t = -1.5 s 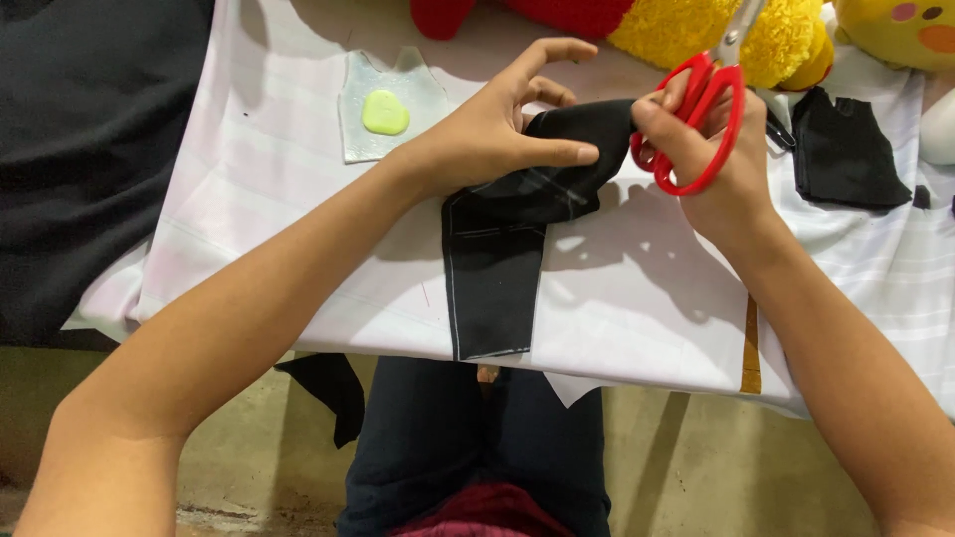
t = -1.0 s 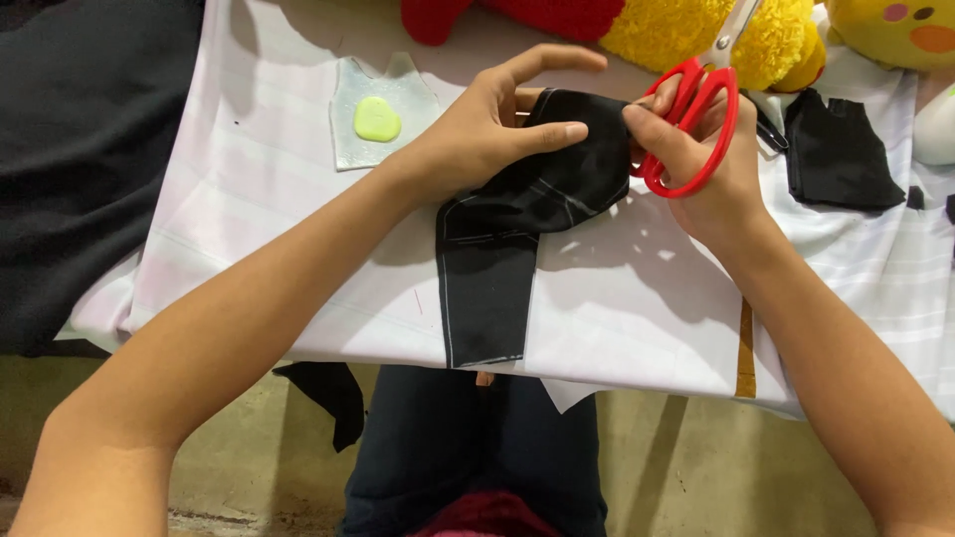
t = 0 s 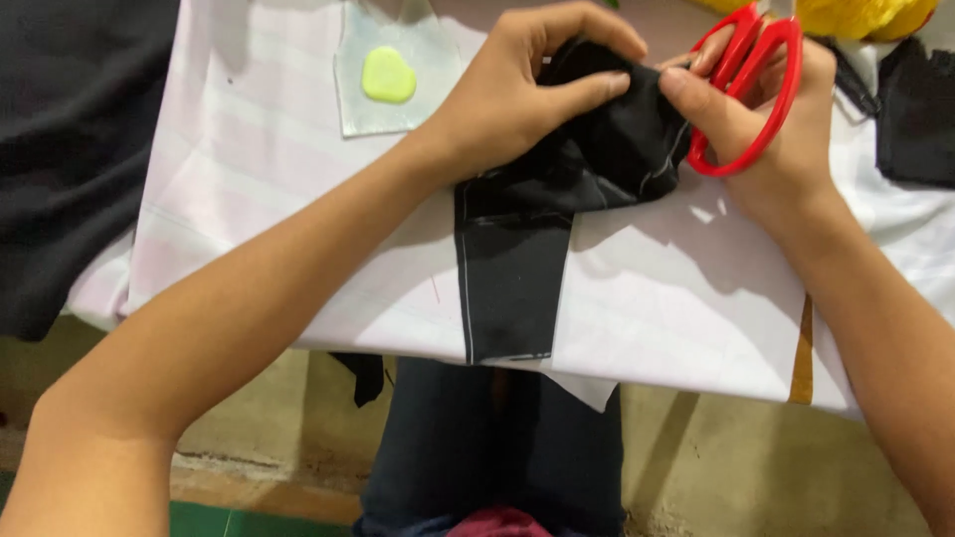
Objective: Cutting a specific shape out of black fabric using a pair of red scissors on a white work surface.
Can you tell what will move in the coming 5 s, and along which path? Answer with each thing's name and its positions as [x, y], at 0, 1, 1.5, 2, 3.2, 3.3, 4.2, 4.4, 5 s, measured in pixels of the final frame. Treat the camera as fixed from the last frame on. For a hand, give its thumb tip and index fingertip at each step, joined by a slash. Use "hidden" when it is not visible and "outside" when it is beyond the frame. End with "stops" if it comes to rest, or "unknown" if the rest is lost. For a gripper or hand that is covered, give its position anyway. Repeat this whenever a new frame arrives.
red-handled scissors: [755, 45] [765, 45] [766, 49] [773, 41] [743, 141] [743, 140] [731, 150] [728, 151] [721, 155]
left hand: [628, 84]/[644, 63] [626, 83]/[640, 53] [650, 112]/[649, 86] [643, 98]/[650, 88] [616, 68]/[629, 42] [617, 73]/[632, 48] [619, 116]/[638, 80] [620, 118]/[640, 79] [624, 128]/[646, 85]
right hand: [668, 76]/[693, 77] [658, 89]/[690, 92] [655, 103]/[693, 104] [668, 86]/[701, 88] [715, 175]/[764, 200] [715, 176]/[765, 200] [703, 179]/[767, 206] [699, 174]/[774, 204] [694, 183]/[759, 208]

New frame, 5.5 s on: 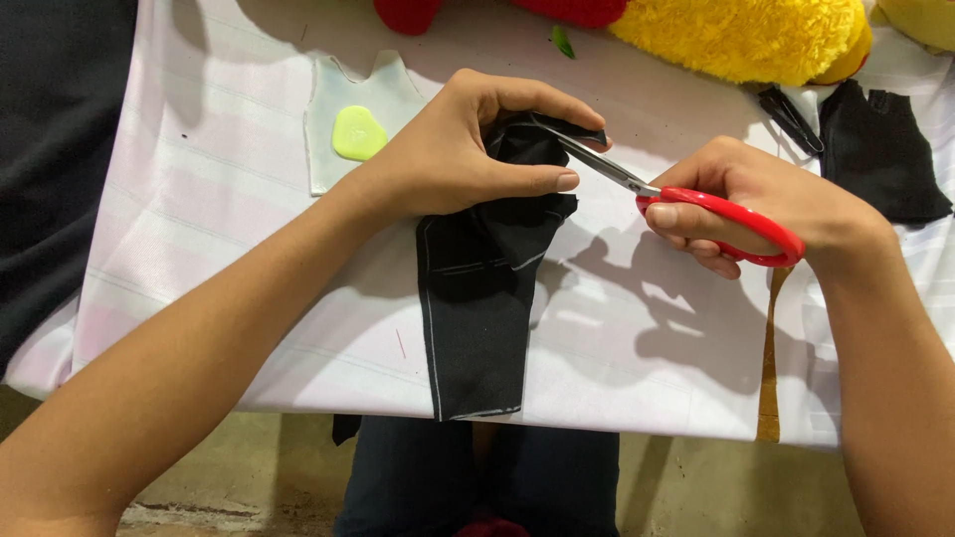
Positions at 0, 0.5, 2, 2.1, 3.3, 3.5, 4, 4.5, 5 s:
red-handled scissors: [662, 197] [661, 194] [645, 186] [655, 178] [647, 197] [649, 196] [646, 189] [656, 122] [697, 94]
left hand: [579, 180]/[602, 132] [582, 181]/[606, 119] [583, 147]/[608, 78] [580, 130]/[608, 81] [582, 179]/[626, 78] [583, 181]/[626, 78] [581, 165]/[618, 72] [580, 157]/[598, 4] [592, 180]/[611, 56]
right hand: [639, 221]/[701, 254] [634, 215]/[697, 251] [623, 201]/[684, 243] [627, 199]/[689, 239] [622, 219]/[673, 253] [621, 214]/[673, 252] [620, 203]/[682, 241] [619, 150]/[594, 166] [612, 149]/[625, 142]

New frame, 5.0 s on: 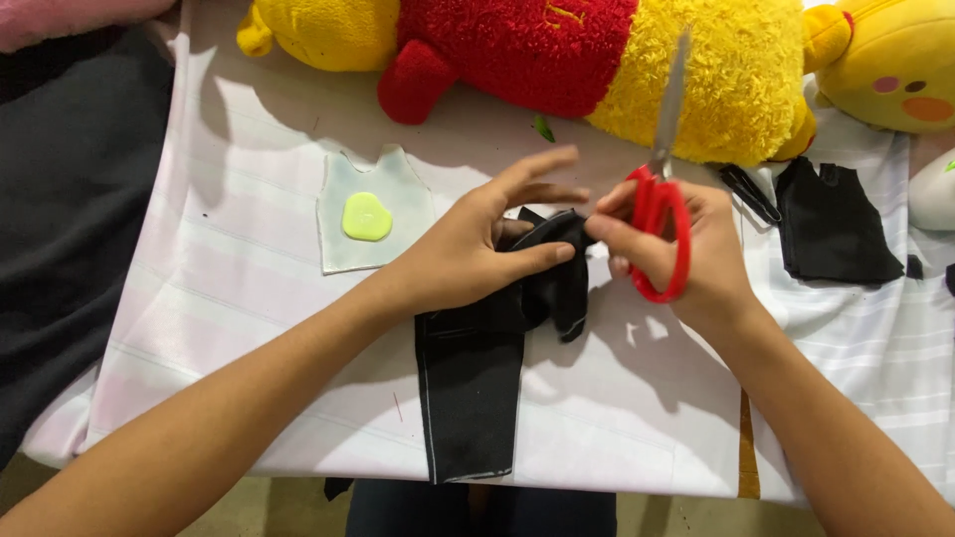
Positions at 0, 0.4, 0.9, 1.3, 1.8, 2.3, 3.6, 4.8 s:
red-handled scissors: [658, 179] [702, 155] [639, 196] [645, 189] [646, 186] [640, 231] [644, 253] [642, 250]
chalk-marked black fabric piece: [483, 328] [493, 306] [476, 311] [476, 312] [476, 307] [470, 296] stops
left hand: [570, 255]/[582, 151] [544, 196]/[566, 189] [523, 200]/[557, 223] [537, 210]/[566, 222] [547, 202]/[564, 187] [540, 185]/[546, 153] [549, 215]/[563, 180] [553, 211]/[563, 177]
right hand: [588, 224]/[600, 218] [624, 192]/[640, 197] [576, 247]/[588, 244] [581, 239]/[591, 239] [586, 235]/[593, 236] [615, 254]/[652, 282] [624, 282]/[672, 299] [614, 269]/[679, 297]

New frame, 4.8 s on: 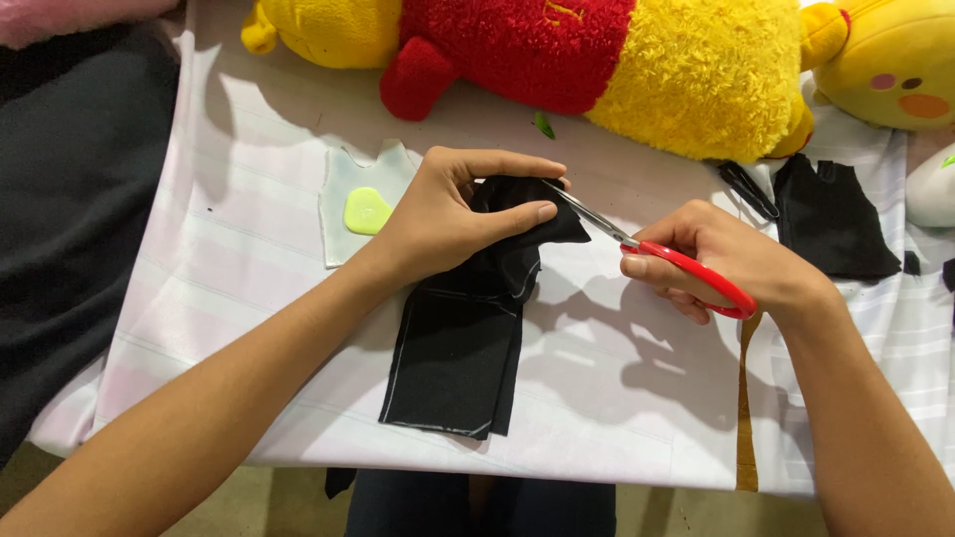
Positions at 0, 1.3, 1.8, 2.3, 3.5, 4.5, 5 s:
red-handled scissors: [642, 248] [637, 253] [636, 254] [666, 223] [695, 149] [654, 171] [643, 185]
chalk-marked black fabric piece: [473, 298] [474, 305] [475, 307] [489, 279] [505, 260] [538, 233] [537, 235]
left hand: [554, 209]/[564, 175] [568, 227]/[574, 169] [568, 227]/[575, 168] [547, 181]/[559, 154] [527, 209]/[520, 204] [527, 185]/[556, 161] [529, 167]/[551, 143]
right hand: [615, 267]/[679, 294] [614, 280]/[659, 309] [612, 276]/[665, 310] [637, 244]/[680, 290] [626, 177]/[624, 179] [608, 205]/[600, 218] [599, 221]/[596, 241]

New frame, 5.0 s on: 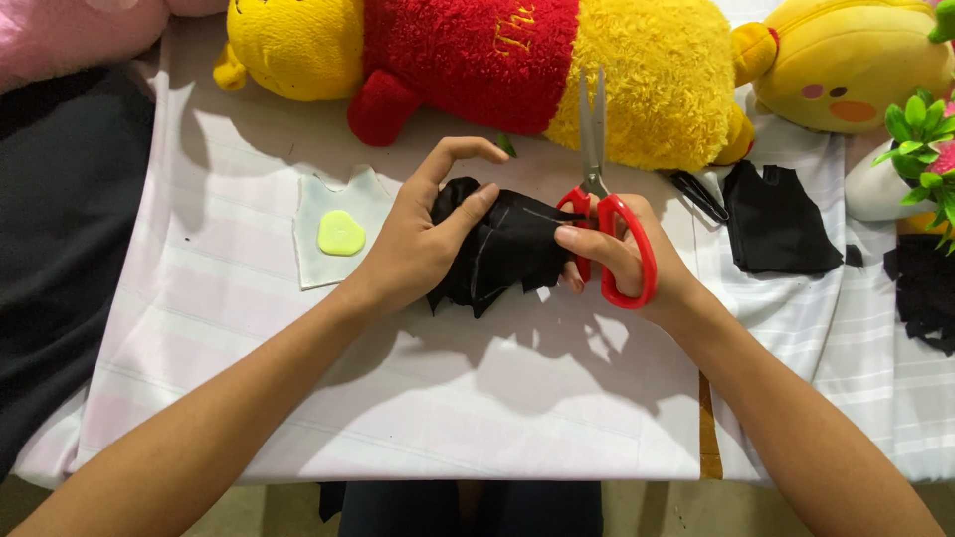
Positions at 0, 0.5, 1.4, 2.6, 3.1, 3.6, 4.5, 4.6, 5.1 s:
red-handled scissors: [595, 197] [596, 192] [607, 244] [601, 255] [597, 256] [599, 257] [605, 243] stops
chalk-marked black fabric piece: [500, 248] [504, 258] [475, 242] [475, 260] [477, 265] [478, 263] [476, 252] [477, 247] [475, 243]
left hand: [487, 185]/[506, 163] [505, 226]/[530, 222] [502, 198]/[502, 162] [511, 229]/[518, 201] [515, 233]/[523, 204] [516, 231]/[524, 202] [498, 203]/[516, 170] [491, 195]/[503, 165] [490, 188]/[479, 173]
right hand: [556, 232]/[557, 250] [549, 227]/[553, 243] [589, 270]/[602, 301] [583, 285]/[620, 306] [577, 278]/[618, 312] [577, 279]/[615, 312] [579, 260]/[625, 305] [582, 257]/[638, 301] [586, 262]/[633, 301]

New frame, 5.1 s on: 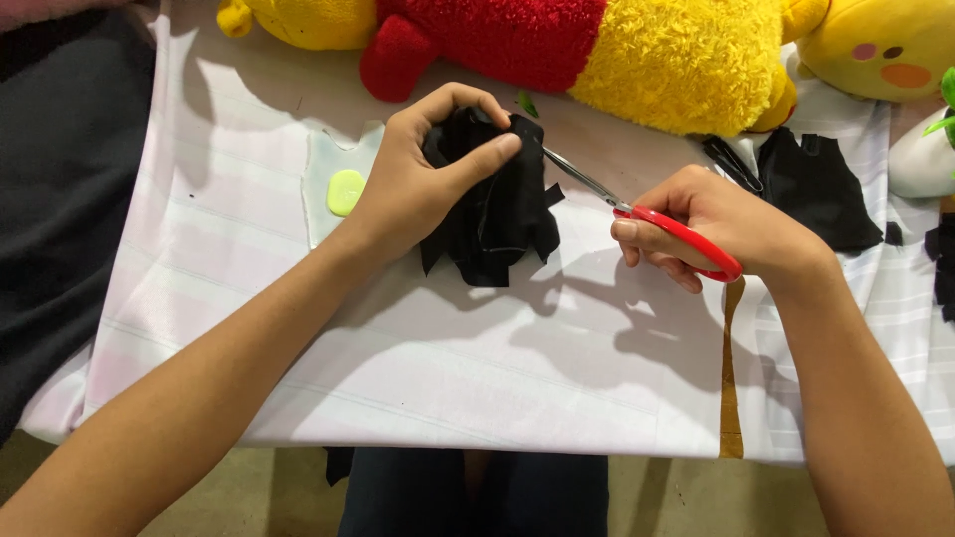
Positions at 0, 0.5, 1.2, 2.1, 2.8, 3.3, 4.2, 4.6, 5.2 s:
red-handled scissors: [631, 210] [631, 215] [633, 224] [624, 225] [620, 223] [620, 221] [626, 220] [646, 154] [658, 133]
chalk-marked black fabric piece: [495, 204] [493, 206] [494, 217] [500, 230] [501, 229] [503, 228] [501, 229] [509, 222] [530, 234]
left hand: [514, 144]/[502, 128] [484, 147]/[513, 148] [530, 171]/[535, 146] [546, 191]/[547, 145] [545, 187]/[550, 140] [547, 187]/[550, 133] [546, 189]/[551, 134] [525, 167]/[539, 107] [549, 215]/[548, 107]
right hand: [611, 231]/[658, 273] [610, 240]/[643, 279] [610, 249]/[648, 284] [599, 243]/[626, 287] [596, 239]/[627, 289] [593, 235]/[632, 291] [601, 235]/[639, 283] [625, 158]/[599, 208] [602, 163]/[622, 195]

